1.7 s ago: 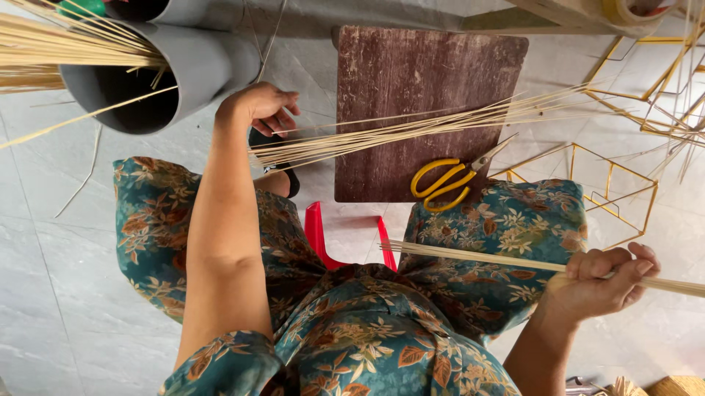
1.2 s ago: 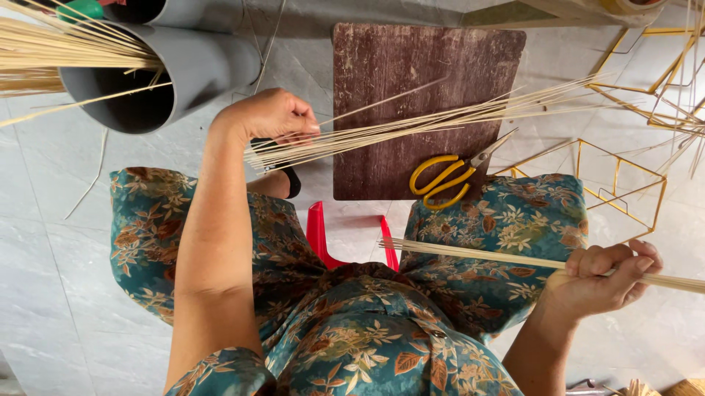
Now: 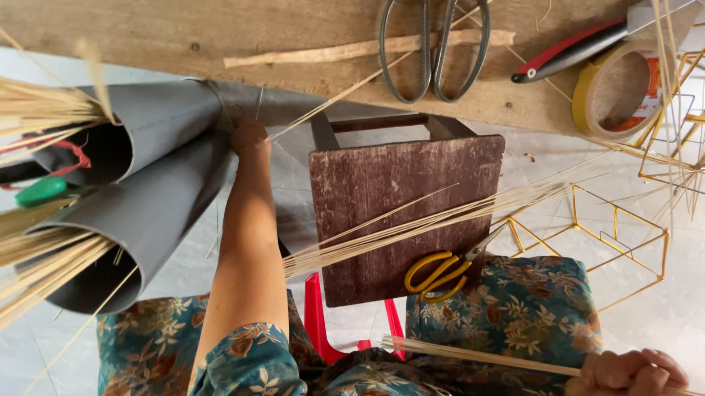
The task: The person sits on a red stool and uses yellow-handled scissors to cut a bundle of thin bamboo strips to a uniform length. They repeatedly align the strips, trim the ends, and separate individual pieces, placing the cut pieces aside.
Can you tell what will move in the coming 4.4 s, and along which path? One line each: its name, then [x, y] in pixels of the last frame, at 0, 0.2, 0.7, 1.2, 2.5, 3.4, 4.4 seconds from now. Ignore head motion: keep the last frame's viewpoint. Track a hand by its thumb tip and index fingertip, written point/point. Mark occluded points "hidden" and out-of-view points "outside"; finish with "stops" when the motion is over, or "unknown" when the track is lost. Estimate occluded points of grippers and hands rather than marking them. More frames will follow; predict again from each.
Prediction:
long tight bundle of bamboo strips: [595, 374] [594, 376] [584, 359] [617, 363] [626, 346] [638, 347] [646, 357]
loose bundle of cut bamboo strips: [424, 224] [424, 224] [424, 224] [424, 224] [434, 226] [433, 188] [417, 186]
single thin bamboo strip: [260, 102] [269, 108] [303, 164] [534, 359] hidden hidden hidden
left hand: [261, 122]/[254, 119] [265, 124]/[263, 126] [256, 167]/[251, 160] [366, 245]/[372, 244] [360, 292]/[348, 279] [352, 239]/[343, 230] [471, 172]/[428, 129]
right hand: [664, 366]/[642, 372] [652, 371]/[635, 373] [617, 342]/[626, 343] [614, 344]/[603, 336] [613, 330]/[602, 319] [615, 331]/[602, 322] [616, 338]/[604, 329]

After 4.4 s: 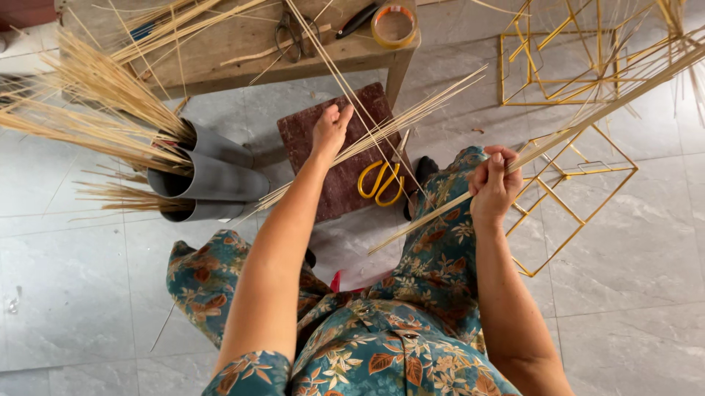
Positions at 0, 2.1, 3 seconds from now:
long tight bundle of bamboo strips: [529, 157] [502, 124] hidden
small bunch of thin bamboo strips: [344, 86] hidden [186, 144]
left hand: [358, 96]/[338, 93] outside [169, 151]/[188, 131]
right hand: [498, 153]/[490, 153] [490, 121]/[472, 123] outside

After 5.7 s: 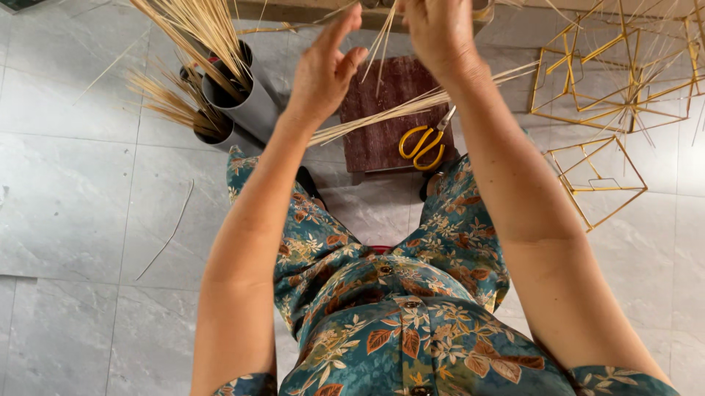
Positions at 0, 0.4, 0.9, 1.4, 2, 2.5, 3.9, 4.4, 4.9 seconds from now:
small bunch of thin bamboo strips: [389, 22] [402, 10] [409, 10] [416, 16] [447, 69] [431, 19] [450, 95] [434, 120] [416, 150]
left hand: [365, 49]/[356, 5] [376, 57]/[374, 27] [379, 69]/[376, 42] [382, 85]/[382, 74] [353, 73]/[367, 67] [354, 108]/[364, 112] [308, 194]/[317, 201] [284, 205]/[293, 207] [287, 178]/[291, 172]
right hand: outside/[405, 6] [388, 9]/[386, 19] [398, 11]/[395, 16] [406, 8]/[399, 19] [429, 68]/[421, 65] [420, 17]/[415, 23] [474, 78]/[468, 76] [501, 78]/[497, 77] [537, 112]/[531, 110]

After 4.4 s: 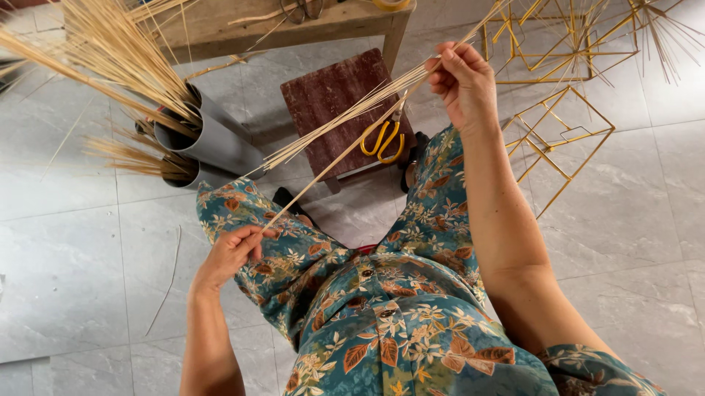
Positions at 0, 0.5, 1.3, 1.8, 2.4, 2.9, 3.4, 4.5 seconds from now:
small bunch of thin bamboo strips: [391, 110] [379, 147] [362, 271] [357, 272] [358, 282] [325, 194] [297, 183] [257, 195]
left hand: [260, 236]/[272, 236] [251, 209]/[253, 202] [245, 194]/[217, 178] [251, 162]/[264, 152] [270, 159]/[281, 140] [246, 142]/[257, 131] [191, 157]/[197, 145] [174, 189]/[180, 180]
right hand: [448, 49]/[443, 49] [498, 75]/[490, 74] [391, 175]/[384, 182] [350, 206]/[349, 216] [350, 216]/[348, 224] [356, 212]/[353, 214] [378, 190]/[378, 194] [384, 151]/[381, 145]

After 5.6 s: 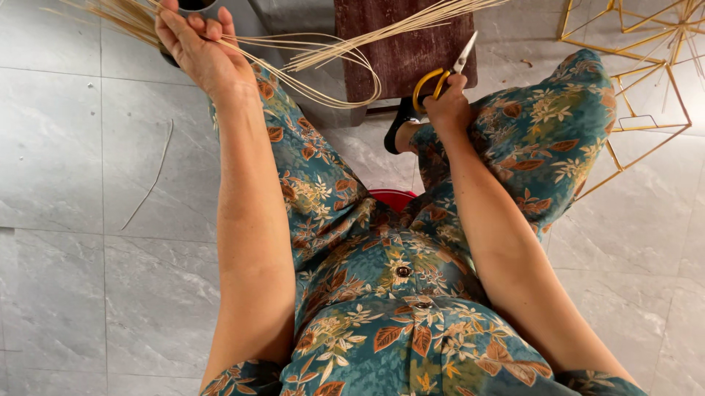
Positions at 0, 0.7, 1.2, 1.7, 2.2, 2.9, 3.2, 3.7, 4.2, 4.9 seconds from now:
yellow-handled scissors: [447, 77] [430, 143] [410, 130] [423, 134] [432, 85] [428, 66] [429, 65] [429, 64] [463, 57] [463, 57]
small bunch of thin bamboo strips: [270, 57] [274, 49] [275, 51] [272, 43] [268, 34] [335, 41] [337, 44] [335, 38] [366, 44] [379, 45]
left hand: [159, 13]/[171, 5] [162, 2]/[170, 1] outside unknown
right hand: [424, 89]/[451, 67] [420, 166]/[432, 132] [399, 143]/[417, 122] [409, 140]/[423, 135] [426, 93]/[443, 69] [364, 113]/[356, 109] [419, 85]/[424, 60] [430, 68]/[435, 56] [371, 111]/[365, 119] [404, 71]/[401, 78]

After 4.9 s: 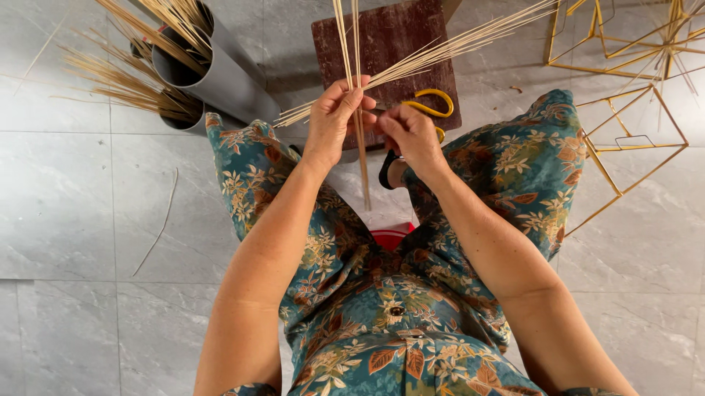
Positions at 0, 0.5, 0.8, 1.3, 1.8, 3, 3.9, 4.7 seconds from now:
small bunch of thin bamboo strips: [356, 97] [370, 107] [370, 110] [349, 103] [375, 116] [376, 117] [356, 105] [364, 110]
left hand: [359, 90]/[367, 81] [377, 106]/[380, 117] [377, 105]/[382, 121] [359, 98]/[365, 109] [390, 116]/[395, 122] [387, 115]/[402, 122] [369, 101]/[375, 110] [376, 109]/[384, 115]
right hand: [382, 118]/[380, 123] [393, 97]/[393, 100] [400, 95]/[395, 102] [453, 71]/[451, 71] [419, 84]/[410, 91] [409, 84]/[407, 91] [490, 54]/[481, 56] [547, 47]/[532, 52]

